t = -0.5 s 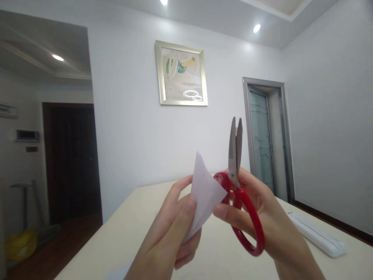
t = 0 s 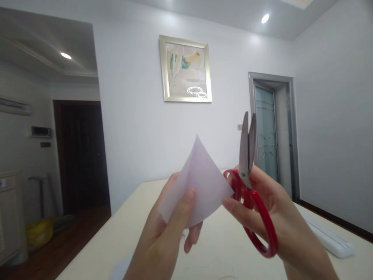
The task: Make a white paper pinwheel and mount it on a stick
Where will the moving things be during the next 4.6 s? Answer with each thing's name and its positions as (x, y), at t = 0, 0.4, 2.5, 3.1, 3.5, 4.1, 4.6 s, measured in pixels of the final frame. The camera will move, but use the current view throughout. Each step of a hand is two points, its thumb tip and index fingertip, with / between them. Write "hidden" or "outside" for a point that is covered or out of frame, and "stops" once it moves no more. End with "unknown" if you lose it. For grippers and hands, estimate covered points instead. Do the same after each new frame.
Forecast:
red-handled scissors: (247, 183) (246, 173) (236, 201) (235, 185) (220, 190) (231, 181) (231, 179)
folded white paper: (197, 185) (217, 193) (191, 194) (190, 198) (202, 201) (214, 191) (213, 189)
left hand: (196, 192)/(197, 196) (211, 193)/(222, 207) (186, 179)/(203, 182) (203, 190)/(207, 181) (209, 207)/(206, 192) (205, 201)/(209, 196) (202, 201)/(207, 192)
right hand: (222, 201)/(228, 188) (222, 189)/(231, 181) (226, 214)/(226, 194) (213, 199)/(228, 184) (208, 205)/(218, 192) (213, 191)/(228, 183) (213, 186)/(229, 181)

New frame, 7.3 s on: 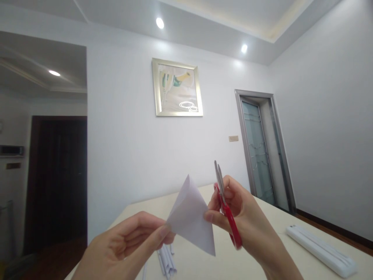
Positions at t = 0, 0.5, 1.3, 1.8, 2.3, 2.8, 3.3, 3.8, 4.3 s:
red-handled scissors: (224, 206) (223, 206) (222, 206) (223, 208) (231, 203) (235, 199) (236, 196) (238, 194) (238, 191)
folded white paper: (192, 217) (188, 214) (188, 204) (183, 200) (193, 215) (205, 224) (209, 231) (210, 234) (213, 242)
right hand: (209, 217)/(220, 205) (209, 219)/(218, 207) (211, 222)/(221, 210) (213, 223)/(219, 212) (214, 223)/(224, 208) (216, 216)/(224, 200) (216, 216)/(225, 201) (217, 214)/(228, 201) (217, 215)/(226, 197)

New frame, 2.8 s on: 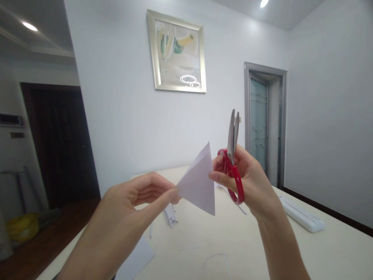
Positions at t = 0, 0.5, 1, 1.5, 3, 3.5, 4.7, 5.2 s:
red-handled scissors: (232, 162) (233, 159) (235, 158) (235, 155) (224, 155) (210, 179) (219, 174) (228, 164)
folded white paper: (200, 183) (203, 188) (204, 191) (206, 197) (205, 207) (186, 228) (198, 210) (187, 192)
left hand: (180, 195)/(178, 201) (178, 202)/(180, 206) (181, 199)/(179, 210) (185, 200)/(181, 216) (170, 189)/(169, 192) (186, 198)/(193, 188) (191, 196)/(198, 192) (175, 180)/(170, 162)
right hand: (210, 176)/(220, 163) (210, 176)/(221, 164) (212, 175)/(224, 164) (212, 175)/(222, 160) (208, 171)/(215, 163) (196, 208)/(206, 182) (202, 191)/(214, 177) (206, 186)/(215, 169)

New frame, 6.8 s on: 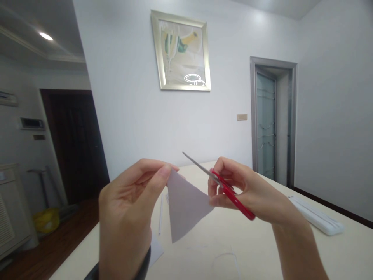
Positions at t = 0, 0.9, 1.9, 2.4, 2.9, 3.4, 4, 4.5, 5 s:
red-handled scissors: (220, 183) (224, 174) (217, 194) (217, 194) (217, 194) (217, 194) (218, 180) (222, 170) (222, 183)
folded white paper: (185, 205) (202, 227) (200, 229) (201, 233) (199, 233) (199, 233) (201, 226) (204, 241) (204, 221)
left hand: (172, 170)/(175, 174) (197, 183)/(198, 188) (189, 179)/(190, 182) (192, 179)/(192, 188) (191, 178)/(191, 187) (191, 177)/(192, 186) (189, 173)/(190, 179) (200, 182)/(199, 183) (203, 182)/(204, 185)
right hand: (212, 208)/(219, 186) (204, 197)/(216, 180) (211, 211)/(213, 201) (209, 210)/(214, 204) (208, 211)/(220, 208) (210, 209)/(221, 211) (215, 202)/(222, 199) (209, 198)/(211, 178) (206, 201)/(213, 184)

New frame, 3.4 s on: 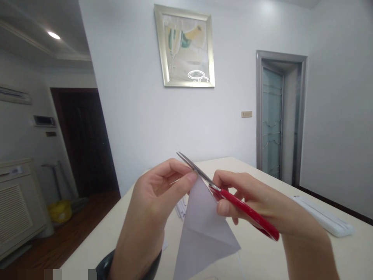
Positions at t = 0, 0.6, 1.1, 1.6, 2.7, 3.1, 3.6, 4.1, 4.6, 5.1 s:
red-handled scissors: (221, 192) (223, 177) (227, 167) (227, 180) (243, 151) (235, 170) (228, 194) (231, 192) stops
folded white paper: (203, 231) (206, 224) (208, 240) (208, 219) (199, 197) (191, 193) stops
left hand: (196, 174)/(196, 183) (193, 170)/(194, 176) (204, 179)/(204, 181) (207, 179)/(208, 182) (203, 178)/(208, 167) (190, 179)/(191, 156) (191, 176)/(189, 164) (192, 174)/(190, 161) stops
right hand: (215, 207)/(225, 209) (219, 200)/(227, 197) (213, 196)/(216, 176) (210, 199)/(218, 182) (230, 160)/(231, 165) (232, 227)/(216, 181) (220, 212)/(216, 201) (223, 210)/(223, 208) (222, 209)/(226, 211) (219, 207)/(225, 214)

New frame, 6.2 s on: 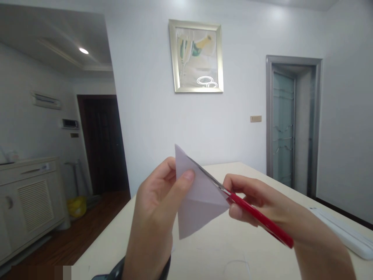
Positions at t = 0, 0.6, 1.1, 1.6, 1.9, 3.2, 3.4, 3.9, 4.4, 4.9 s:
folded white paper: (197, 196) (198, 201) (198, 201) (198, 201) (198, 201) (204, 213) (205, 214) (205, 217) (204, 214) (204, 213)
left hand: (193, 170)/(197, 165) (196, 176)/(197, 185) (196, 177)/(201, 181) (195, 176)/(200, 163) (196, 176)/(201, 163) (198, 176)/(197, 187) stops
right hand: (225, 212)/(234, 210) (235, 214)/(224, 216) (240, 227)/(227, 218) (245, 223)/(232, 222) (228, 221)/(224, 216) (232, 226)/(228, 232) (236, 234)/(225, 229) (230, 218)/(219, 225) (234, 221)/(232, 231) (234, 218)/(239, 228)

